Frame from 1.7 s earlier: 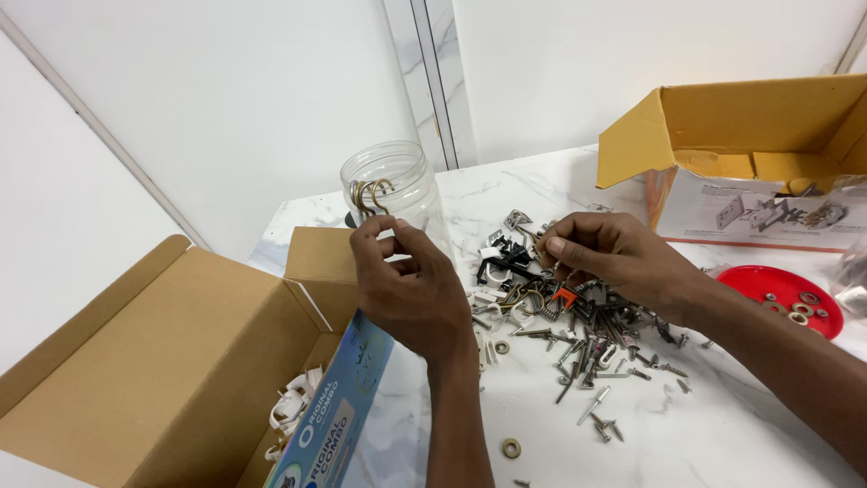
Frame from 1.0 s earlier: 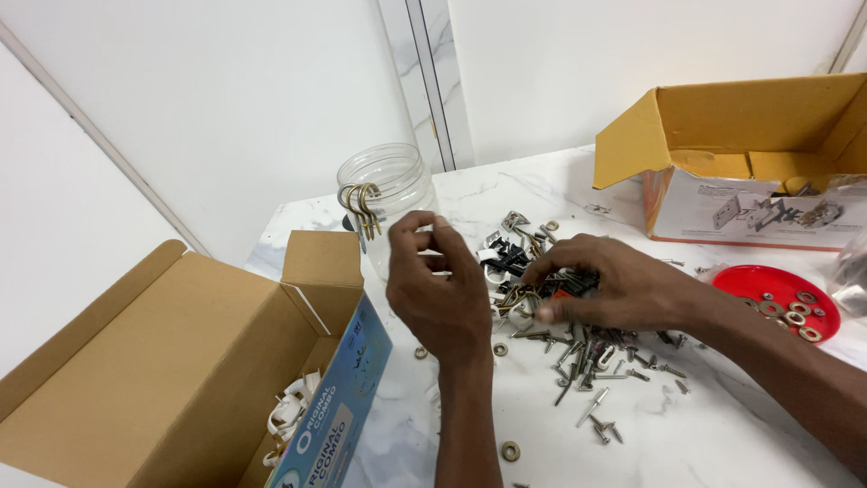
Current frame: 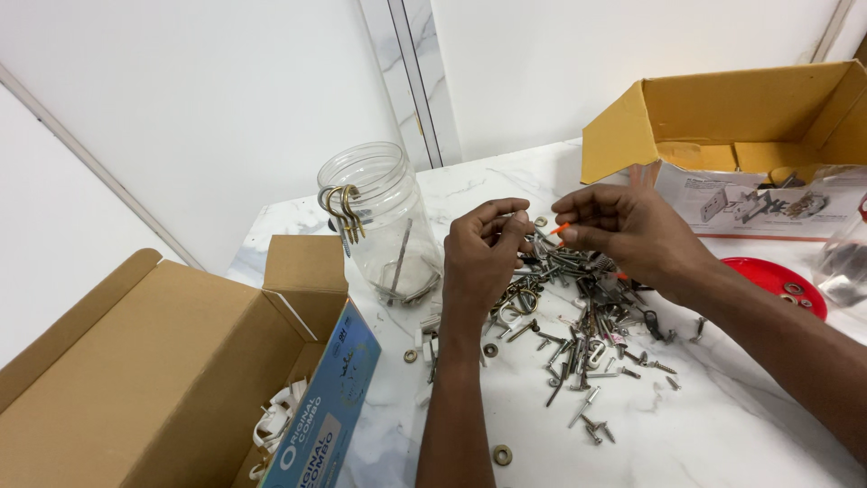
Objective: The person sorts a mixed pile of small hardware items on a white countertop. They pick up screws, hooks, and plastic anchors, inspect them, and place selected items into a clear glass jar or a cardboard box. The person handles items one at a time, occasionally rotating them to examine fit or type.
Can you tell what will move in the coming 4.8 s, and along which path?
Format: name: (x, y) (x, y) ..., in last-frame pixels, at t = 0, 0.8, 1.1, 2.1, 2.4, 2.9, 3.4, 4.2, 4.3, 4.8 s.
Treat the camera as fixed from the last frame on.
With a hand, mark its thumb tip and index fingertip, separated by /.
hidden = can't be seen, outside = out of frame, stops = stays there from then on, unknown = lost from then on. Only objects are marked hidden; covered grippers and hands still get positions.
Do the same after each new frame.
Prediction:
orange spring clip: (555, 230) (564, 199) (565, 199) (572, 203) (570, 199) (571, 200) (564, 200) (561, 211) stops
left hand: (523, 214)/(527, 207) (548, 217)/(541, 189) (561, 213)/(540, 177) (556, 199)/(546, 183) (551, 205)/(539, 184) (554, 211)/(547, 191) (548, 206)/(557, 205) (555, 213)/(566, 216) stops
right hand: (567, 237)/(557, 215) (593, 192)/(583, 187) (594, 192)/(585, 188) (597, 193)/(576, 189) (597, 201)/(568, 171) (592, 198)/(570, 192) (591, 194)/(557, 201) (582, 199)/(560, 213) (580, 197)/(562, 214) (576, 203)/(557, 215)

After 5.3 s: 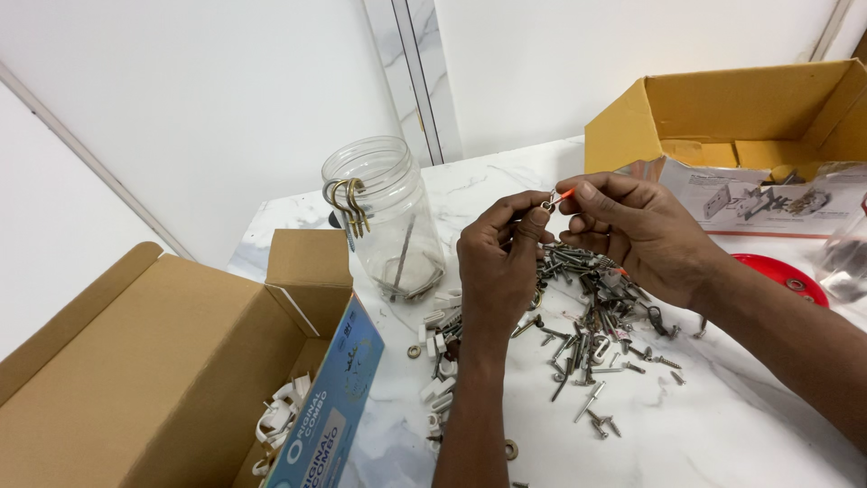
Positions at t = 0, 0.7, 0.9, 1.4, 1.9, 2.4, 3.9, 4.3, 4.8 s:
orange spring clip: (559, 198) (507, 222) (475, 240) (408, 307) (351, 333) (308, 363) hidden hidden hidden
left hand: (546, 210)/(549, 198) (521, 222)/(520, 196) (515, 227)/(518, 211) (510, 230)/(527, 212) (520, 238)/(520, 218) (521, 233)/(525, 220) (523, 250)/(535, 262) (533, 246)/(541, 239) (537, 205)/(545, 197)
right hand: (589, 184)/(562, 192) (535, 226)/(517, 213) (503, 249)/(483, 234) (433, 319)/(424, 294) (372, 350)/(368, 318) (322, 378)/(326, 333) (502, 270)/(487, 265) (559, 246)/(547, 231) (622, 218)/(602, 220)

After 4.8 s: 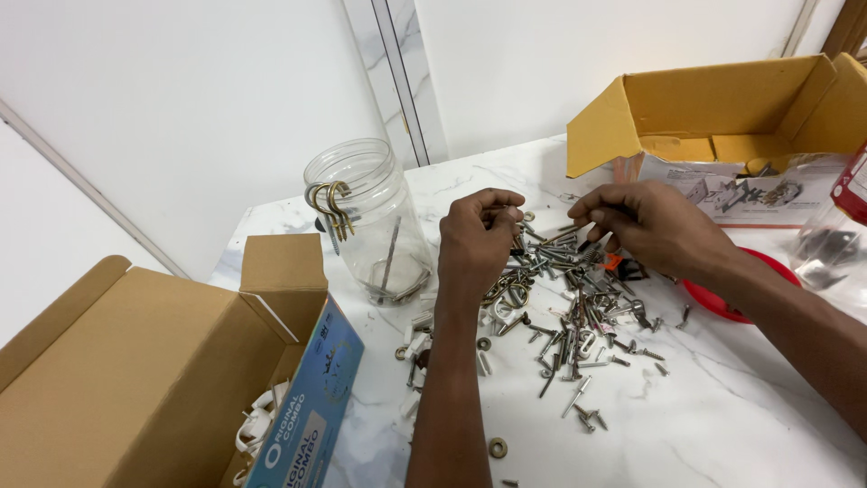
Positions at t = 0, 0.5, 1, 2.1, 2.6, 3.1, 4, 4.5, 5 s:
orange spring clip: (612, 262) (612, 262) hidden (589, 206) (581, 201) (552, 198) (555, 207) (560, 208) (573, 191)
left hand: (511, 209)/(519, 201) (546, 216)/(555, 206) (548, 224)/(560, 218) (560, 199)/(571, 203) (582, 216)/(583, 199) (548, 202)/(552, 188) (554, 209)/(560, 196) (558, 213)/(566, 202) (564, 205)/(572, 192)
right hand: (595, 220)/(577, 222) (580, 245)/(588, 235) (574, 277)/(566, 243) (595, 220)/(583, 183) (595, 211)/(585, 187) (602, 206)/(591, 187) (581, 223)/(573, 192) (579, 228)/(571, 212) (588, 211)/(578, 198)

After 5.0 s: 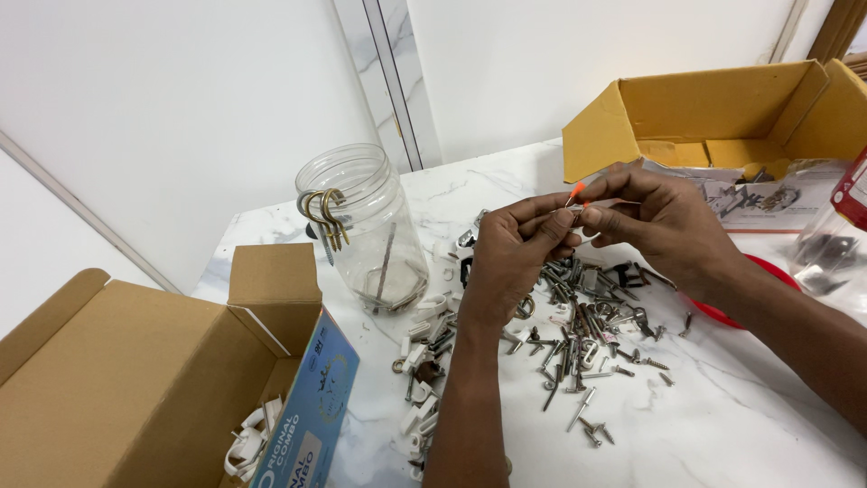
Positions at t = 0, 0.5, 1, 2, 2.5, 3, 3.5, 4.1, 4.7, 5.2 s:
orange spring clip: (576, 197) (591, 192) (587, 198) (583, 201) (571, 205) (508, 236) (397, 311) (288, 382) hidden hidden
left hand: (569, 212)/(576, 198) (577, 218)/(573, 192) (583, 222)/(584, 200) (562, 210)/(567, 194) (544, 202)/(555, 187) (513, 221)/(531, 201) (496, 242)/(520, 216) (520, 223)/(523, 208) (527, 225)/(529, 209) (506, 234)/(518, 216)
right hand: (593, 217)/(581, 204) (612, 196)/(596, 173) (607, 203)/(588, 190) (607, 204)/(590, 198) (594, 213)/(582, 212) (536, 244)/(522, 243) (430, 320)/(424, 311) (307, 396)/(316, 374) (325, 384)/(313, 368) (417, 314)/(404, 308)

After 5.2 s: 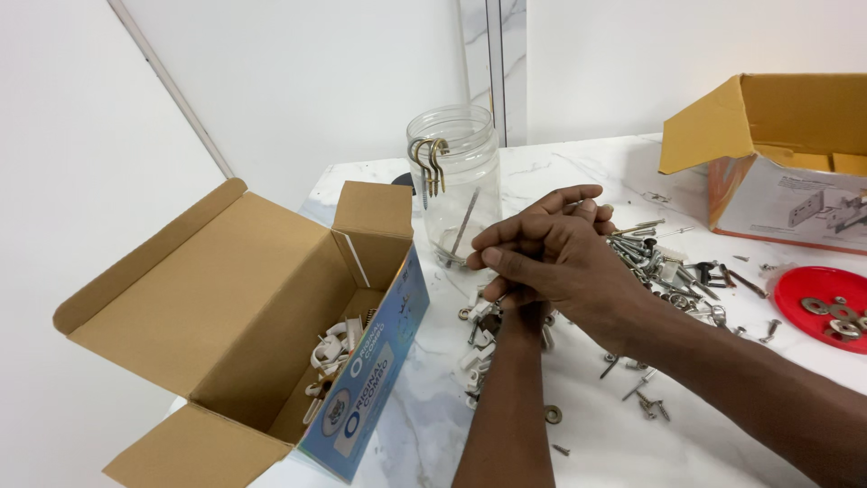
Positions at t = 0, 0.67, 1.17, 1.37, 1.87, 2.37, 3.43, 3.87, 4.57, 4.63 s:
brass screw hook: hidden (599, 257) (599, 257) (599, 257) (605, 242) (650, 225) (665, 206) (649, 197) (602, 201) (606, 198)
left hand: (584, 203)/(597, 191) (556, 195)/(571, 181) (556, 190)/(573, 175) (554, 191)/(570, 175) (554, 192)/(570, 176) (587, 195)/(590, 175) (633, 213)/(624, 187) (617, 204)/(618, 189) (596, 189)/(596, 181) (583, 186)/(590, 175)
right hand: (495, 254)/(481, 250) (644, 206)/(628, 201) (595, 287)/(575, 256) (594, 286)/(576, 263) (599, 285)/(599, 273) (616, 245)/(615, 240) (652, 211)/(647, 204) (670, 187)/(644, 198) (618, 235)/(601, 235) (619, 224)/(602, 223)

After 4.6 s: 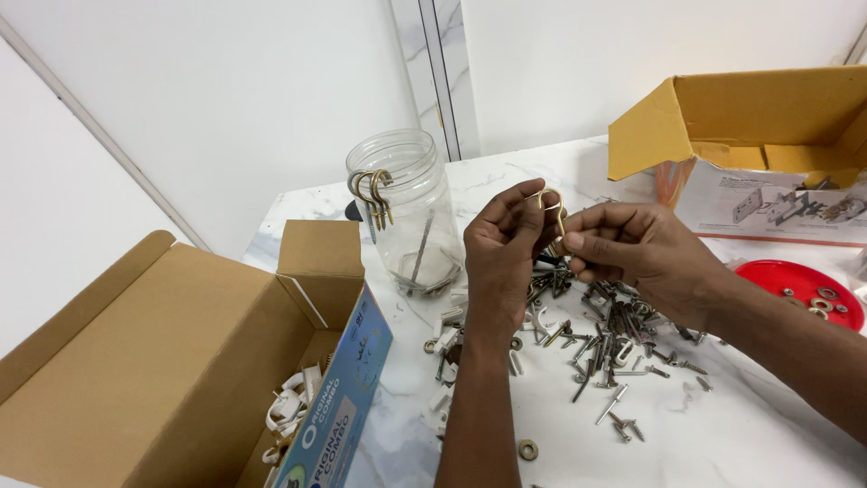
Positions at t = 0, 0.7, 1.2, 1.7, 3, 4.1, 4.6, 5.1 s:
brass screw hook: (558, 220) (425, 157) (398, 174) (407, 179) (393, 197) stops
left hand: (538, 201)/(544, 188) (531, 214)/(531, 220) (535, 227)/(523, 219) (534, 229)/(517, 215) (529, 231)/(524, 217) (478, 197)/(500, 183) (474, 196)/(487, 179) (469, 199)/(489, 184)
right hand: (578, 237)/(562, 236) (453, 198)/(445, 192) (422, 206)/(420, 202) (429, 212)/(426, 207) (448, 226)/(447, 222) (607, 260)/(547, 243) (583, 246)/(560, 239) (547, 278)/(558, 260)

